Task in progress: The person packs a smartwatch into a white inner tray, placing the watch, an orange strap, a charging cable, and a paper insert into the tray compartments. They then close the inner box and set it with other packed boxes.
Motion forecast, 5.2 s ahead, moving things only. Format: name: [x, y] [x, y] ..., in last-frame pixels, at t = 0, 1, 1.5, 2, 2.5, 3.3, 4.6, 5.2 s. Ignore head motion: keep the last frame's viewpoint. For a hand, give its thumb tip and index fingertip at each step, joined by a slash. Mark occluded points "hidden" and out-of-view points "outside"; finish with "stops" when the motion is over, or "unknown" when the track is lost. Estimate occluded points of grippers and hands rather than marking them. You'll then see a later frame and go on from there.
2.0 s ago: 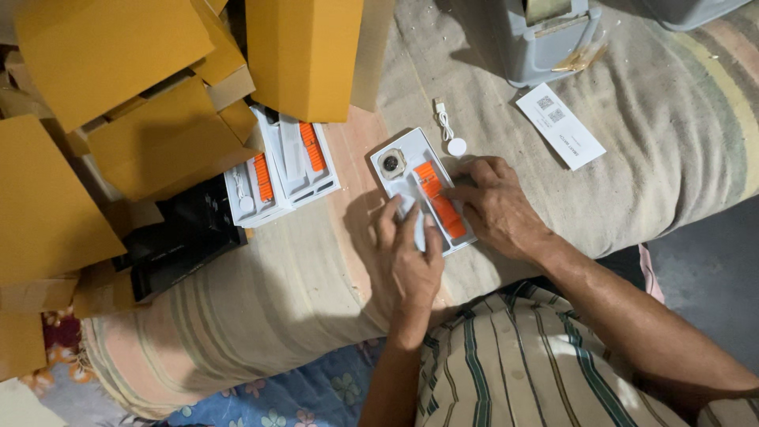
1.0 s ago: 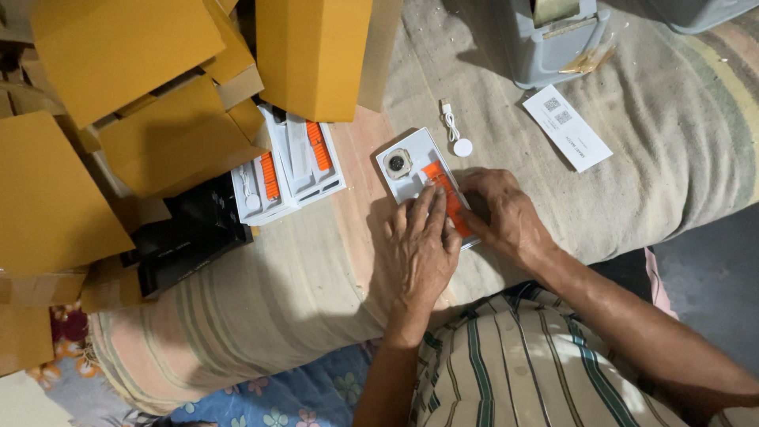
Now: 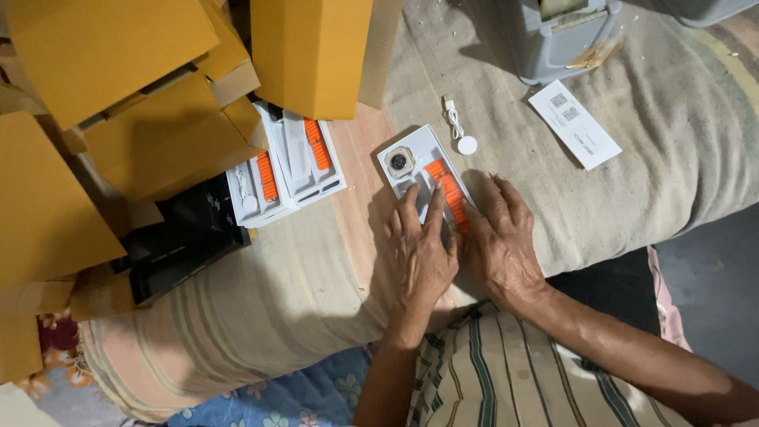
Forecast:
left hand: [454, 229]/[440, 185] [456, 229]/[452, 191] [456, 227]/[451, 188] [457, 221]/[457, 191] [455, 219]/[462, 189] [452, 218]/[416, 161] [452, 216]/[423, 157] [449, 217]/[414, 153]
right hand: [464, 234]/[465, 202] [483, 244]/[462, 215] [466, 243]/[459, 196] [466, 242]/[466, 202] [470, 244]/[470, 209] [444, 227]/[447, 167] [447, 269]/[463, 203] [453, 272]/[441, 163]

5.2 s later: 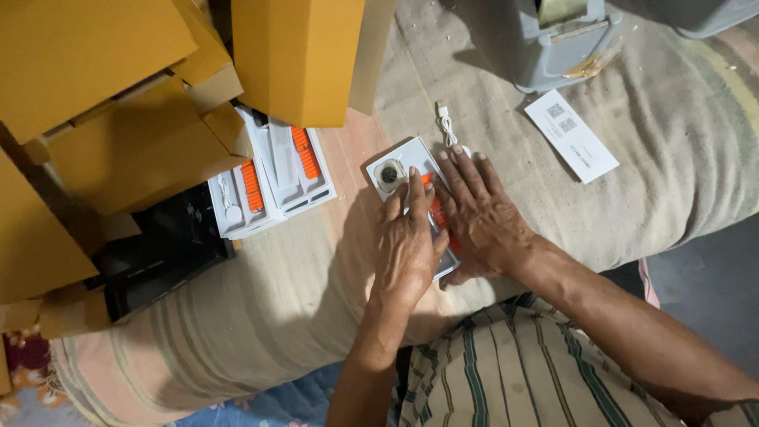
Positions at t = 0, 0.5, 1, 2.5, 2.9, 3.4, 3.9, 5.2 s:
white inner tray with watch: [416, 206] [416, 206] [416, 206] [441, 227] [461, 264] [484, 286] [480, 304] [478, 296]
orange watch strap: [436, 210] [436, 210] [436, 210] [460, 244] [486, 281] [513, 313] [514, 330] [518, 339]
left hand: [446, 232]/[409, 167] [446, 233]/[414, 172] [452, 237]/[417, 180] [437, 279]/[408, 256] [465, 320]/[456, 299] [486, 339]/[476, 324] [470, 316]/[465, 303] [487, 314]/[479, 304]
right hand: [449, 290]/[437, 176] [450, 290]/[442, 180] [452, 305]/[460, 215] [491, 271]/[492, 222] [477, 279]/[465, 275] [499, 259]/[484, 259] [488, 283]/[476, 276] [497, 284]/[487, 264]

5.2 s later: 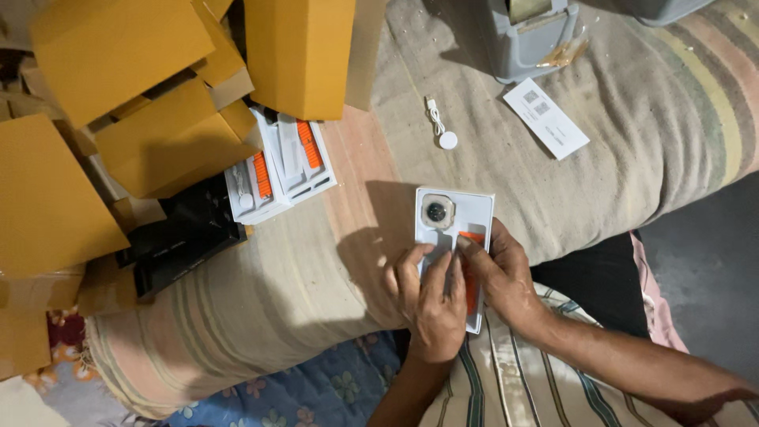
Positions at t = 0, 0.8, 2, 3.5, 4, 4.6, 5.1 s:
white inner tray with watch: [453, 256] [422, 196] [423, 179] stops
orange watch strap: [471, 270] [431, 175] [437, 178] stops
left hand: [455, 264]/[447, 254] [428, 246]/[389, 216] [435, 254]/[414, 221] [400, 298]/[382, 291] [375, 293]/[363, 274] [378, 269]/[367, 252] [443, 239]/[423, 216]
right hand: [468, 242]/[461, 227] [434, 186]/[443, 145] [418, 260]/[426, 180] [483, 232]/[484, 192] [488, 233]/[490, 188] [570, 164]/[570, 127] [540, 134]/[556, 110]

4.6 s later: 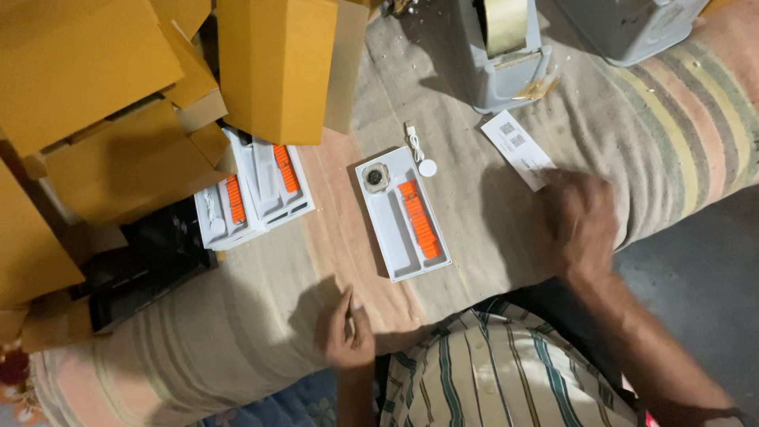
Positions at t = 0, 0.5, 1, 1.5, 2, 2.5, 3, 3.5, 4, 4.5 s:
white charging cable: [419, 151] [419, 151] [417, 147] [500, 210] [481, 201] stops
piece of clear tape: hidden hidden hidden hidden hidden [505, 35] [512, 52] [512, 85] [534, 83] [521, 116]
left hand: [358, 302]/[347, 285] [424, 273]/[404, 251] [412, 267]/[391, 259] [402, 275]/[393, 261] [394, 260]/[389, 247] outside/[466, 19] outside/[476, 17] [476, 78]/[486, 89] [529, 67]/[526, 72] [513, 106]/[511, 108]
right hand: [545, 203]/[546, 169] [517, 173]/[531, 151] [422, 169]/[426, 151] [495, 200]/[489, 196] [566, 77]/[563, 73] [523, 32]/[531, 43] [531, 49]/[538, 53] [538, 81]/[561, 70] [530, 94]/[551, 87] [530, 142]/[543, 120]

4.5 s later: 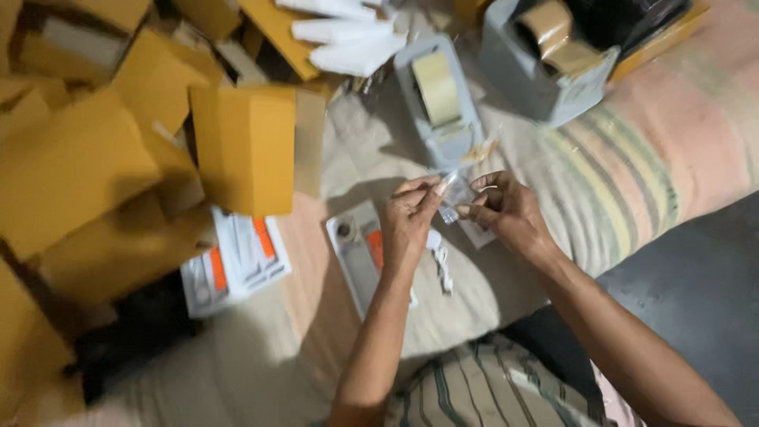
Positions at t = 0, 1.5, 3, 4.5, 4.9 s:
white charging cable: [440, 260] [440, 260] [440, 260] [433, 263] [357, 278]
left hand: [442, 188]/[444, 186] [345, 330]/[333, 315] [364, 312]/[337, 284] [344, 294]/[337, 285] [348, 297]/[347, 287]
right hand: [467, 212]/[479, 190] [351, 271]/[335, 240] [347, 264]/[338, 244] [429, 293]/[444, 284] [360, 307]/[371, 295]

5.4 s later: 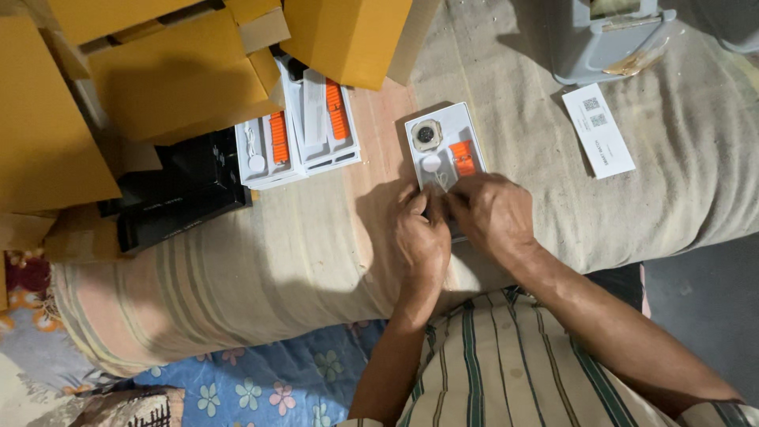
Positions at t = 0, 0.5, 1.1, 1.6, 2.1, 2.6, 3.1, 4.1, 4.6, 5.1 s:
left hand: [436, 194]/[429, 186] [438, 194]/[433, 185] [453, 198]/[437, 185] [460, 218]/[436, 191] [459, 209]/[447, 184] [444, 216]/[442, 181] [463, 226]/[452, 182] [479, 212]/[423, 168] [469, 199]/[436, 160] [467, 196]/[426, 158]
right hand: [447, 197]/[458, 197] [451, 199]/[447, 185] [446, 187]/[448, 180] [449, 182]/[446, 178] [448, 180]/[447, 177] [464, 173]/[451, 162] [473, 166]/[455, 152] [435, 225]/[439, 169] [428, 231]/[443, 164] [425, 245]/[451, 173]

